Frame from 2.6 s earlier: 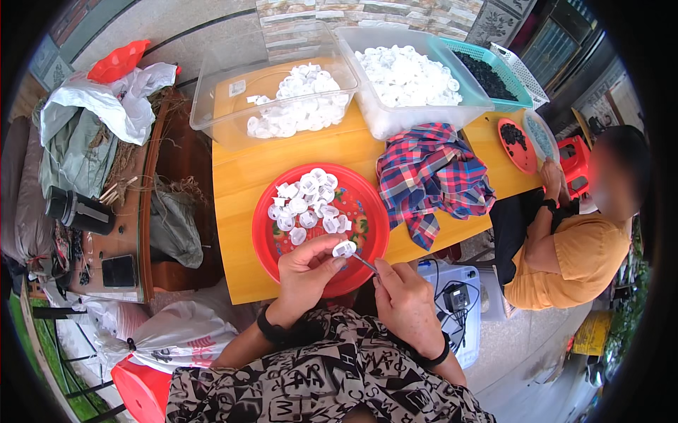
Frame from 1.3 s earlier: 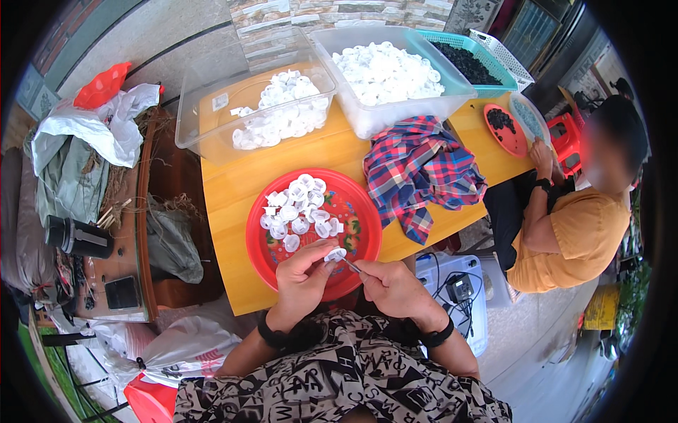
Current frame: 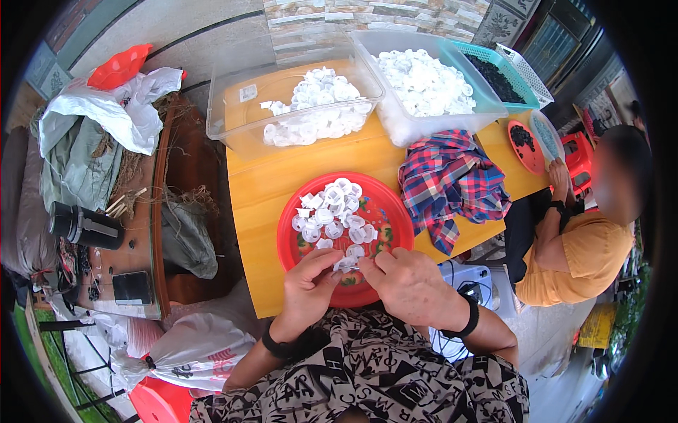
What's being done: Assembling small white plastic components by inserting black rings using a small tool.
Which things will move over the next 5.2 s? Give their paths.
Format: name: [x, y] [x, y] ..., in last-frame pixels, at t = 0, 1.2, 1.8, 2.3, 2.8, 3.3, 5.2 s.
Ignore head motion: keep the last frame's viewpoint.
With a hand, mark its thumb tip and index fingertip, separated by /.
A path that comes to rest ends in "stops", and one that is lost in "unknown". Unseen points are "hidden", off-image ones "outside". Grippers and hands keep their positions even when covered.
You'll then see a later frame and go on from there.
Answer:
small white plastic component: [345, 264] [411, 265] [403, 262] [360, 252] [353, 247] [360, 262] [383, 266]
small metal tool with purple handle: [361, 269] [431, 268] [418, 274] [386, 269] hidden hidden [424, 259]
left hand: [338, 274]/[342, 254] [400, 274]/[412, 255] [396, 270]/[404, 253] [356, 264]/[361, 245] [350, 257]/[347, 235] [358, 270]/[359, 249] [380, 279]/[379, 255]
right hand: [382, 281]/[380, 270] [445, 287]/[441, 266] [428, 291]/[429, 274] [401, 291]/[406, 276] outside outside [421, 276]/[413, 268]

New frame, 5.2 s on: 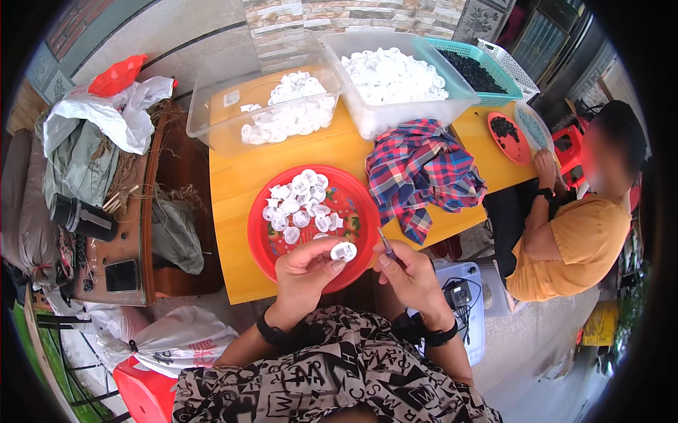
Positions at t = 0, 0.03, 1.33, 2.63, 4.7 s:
small white plastic component: [343, 252] [345, 252] [339, 246] [330, 240] [345, 255]
small metal tool with purple handle: [387, 245] [386, 247] [349, 256] [344, 247] [360, 245]
left hand: [341, 265]/[339, 240] [343, 266]/[340, 241] [331, 253]/[337, 238] [325, 247]/[329, 231] [331, 251]/[339, 240]
right hand: [383, 262]/[376, 255] [379, 263]/[374, 256] [368, 280]/[359, 253] [359, 274]/[355, 254] [351, 259]/[356, 255]

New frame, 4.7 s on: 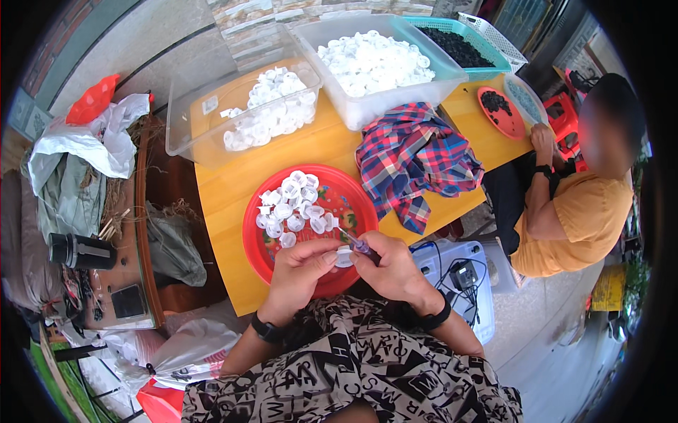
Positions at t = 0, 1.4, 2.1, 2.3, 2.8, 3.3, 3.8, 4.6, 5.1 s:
small white plastic component: [344, 256] [325, 246] [327, 247] [328, 246] [327, 244] [330, 243] [328, 243] [325, 237] [329, 235]
small metal tool with purple handle: [358, 244] [346, 256] [347, 257] [346, 255] [344, 250] [350, 250] [347, 250] [340, 244] [344, 249]
left hand: [330, 254]/[336, 242] [320, 255]/[317, 234] [325, 253]/[323, 230] [324, 255]/[325, 232] [323, 253]/[324, 232] [326, 253]/[327, 232] [327, 253]/[326, 232] [323, 249]/[321, 228] [328, 248]/[321, 226]
right hand: [351, 259]/[356, 254] [362, 267]/[349, 246] [364, 269]/[344, 239] [364, 267]/[345, 239] [362, 263]/[343, 239] [370, 271]/[357, 242] [369, 274]/[356, 241] [358, 266]/[348, 239] [356, 268]/[347, 242]

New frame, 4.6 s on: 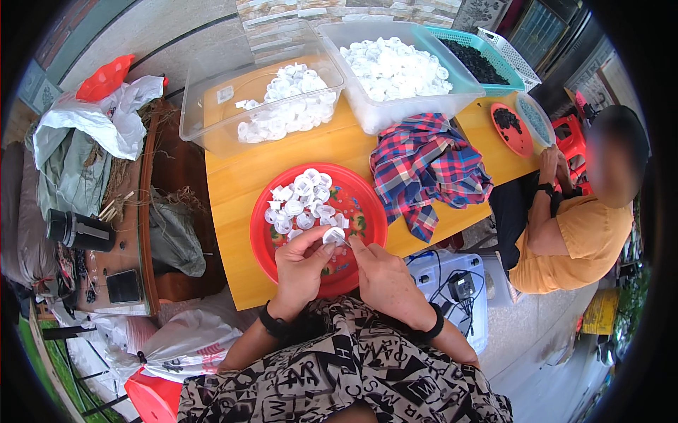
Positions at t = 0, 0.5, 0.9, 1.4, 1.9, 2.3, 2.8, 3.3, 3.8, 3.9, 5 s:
left hand: [331, 249]/[330, 227] [336, 248]/[331, 226] [336, 248]/[333, 229] [337, 250]/[334, 228] [338, 251]/[335, 229] [337, 254]/[340, 239] [336, 253]/[338, 235] [340, 257]/[342, 239] [336, 251]/[338, 232] [330, 246]/[329, 226] [330, 249]/[331, 230]
right hand: [364, 269]/[357, 241] [362, 270]/[355, 243] [358, 279]/[353, 244] [364, 276]/[358, 243] [367, 277]/[361, 244] [364, 281]/[359, 249] [385, 273]/[370, 244] [378, 277]/[365, 248] [374, 275]/[364, 244] [378, 274]/[367, 243] [367, 267]/[363, 247]

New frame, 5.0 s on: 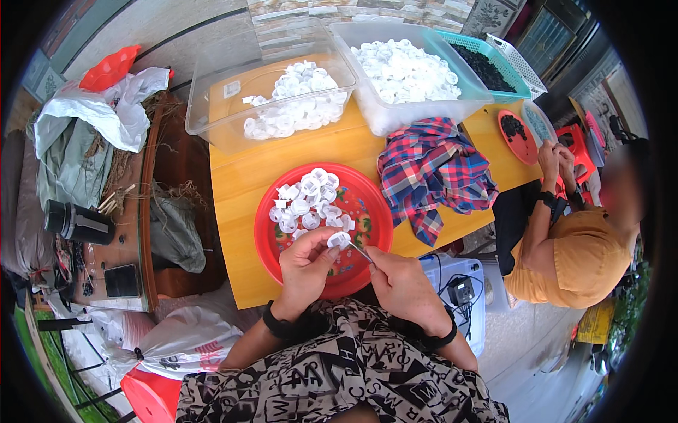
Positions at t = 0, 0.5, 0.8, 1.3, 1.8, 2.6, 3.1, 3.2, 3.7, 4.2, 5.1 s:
left hand: [335, 250]/[337, 231] [333, 255]/[332, 233] [329, 256]/[332, 236] [334, 259]/[339, 243] [333, 262]/[338, 245] [334, 262]/[340, 246] [333, 261]/[340, 245] [333, 259]/[339, 241] [335, 257]/[339, 240] [330, 252]/[328, 232] [331, 249]/[332, 230]
right hand: [372, 269]/[369, 249] [371, 259]/[364, 239] [376, 271]/[367, 245] [373, 273]/[372, 250] [377, 274]/[369, 249] [380, 274]/[370, 249] [382, 272]/[382, 261] [386, 275]/[382, 257] [380, 280]/[375, 250] [376, 284]/[372, 255] [365, 268]/[365, 257]

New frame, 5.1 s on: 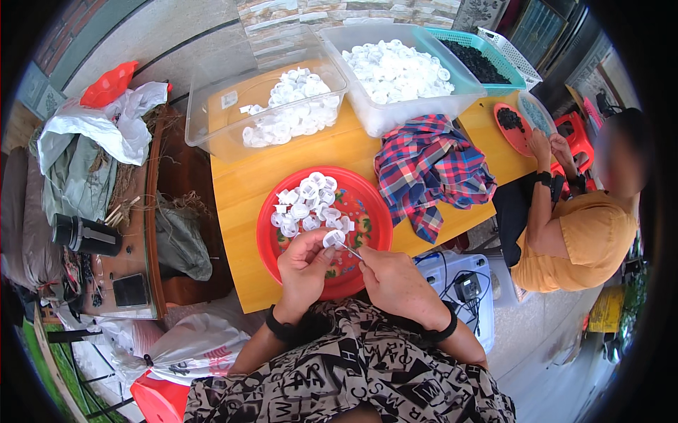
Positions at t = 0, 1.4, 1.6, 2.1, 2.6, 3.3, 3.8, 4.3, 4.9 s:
small white plastic component: [334, 239] [351, 255] [365, 197] hidden hidden hidden hidden hidden hidden
small metal tool with purple handle: [355, 253] [365, 253] [379, 186] [368, 228] [343, 251] [365, 240] [346, 261] [349, 256] [352, 259]
small white plastic component: [302, 240] [302, 240] [302, 240] [302, 242] [328, 262] [336, 250] [332, 247] [335, 248] [338, 250]
left hand: [332, 250]/[331, 232] [345, 265]/[346, 244] [317, 254]/[314, 232] [301, 251]/[302, 238] [328, 269]/[328, 254] [332, 258]/[333, 235] [333, 260]/[330, 234] [334, 259]/[333, 236] [340, 260]/[337, 238]
right hand: [366, 267]/[365, 257] [357, 264]/[361, 258] [378, 195]/[380, 201] [363, 237]/[359, 228] [338, 262]/[337, 256] [365, 255]/[361, 239] [360, 274]/[348, 252] [366, 273]/[351, 243] [366, 271]/[354, 243]

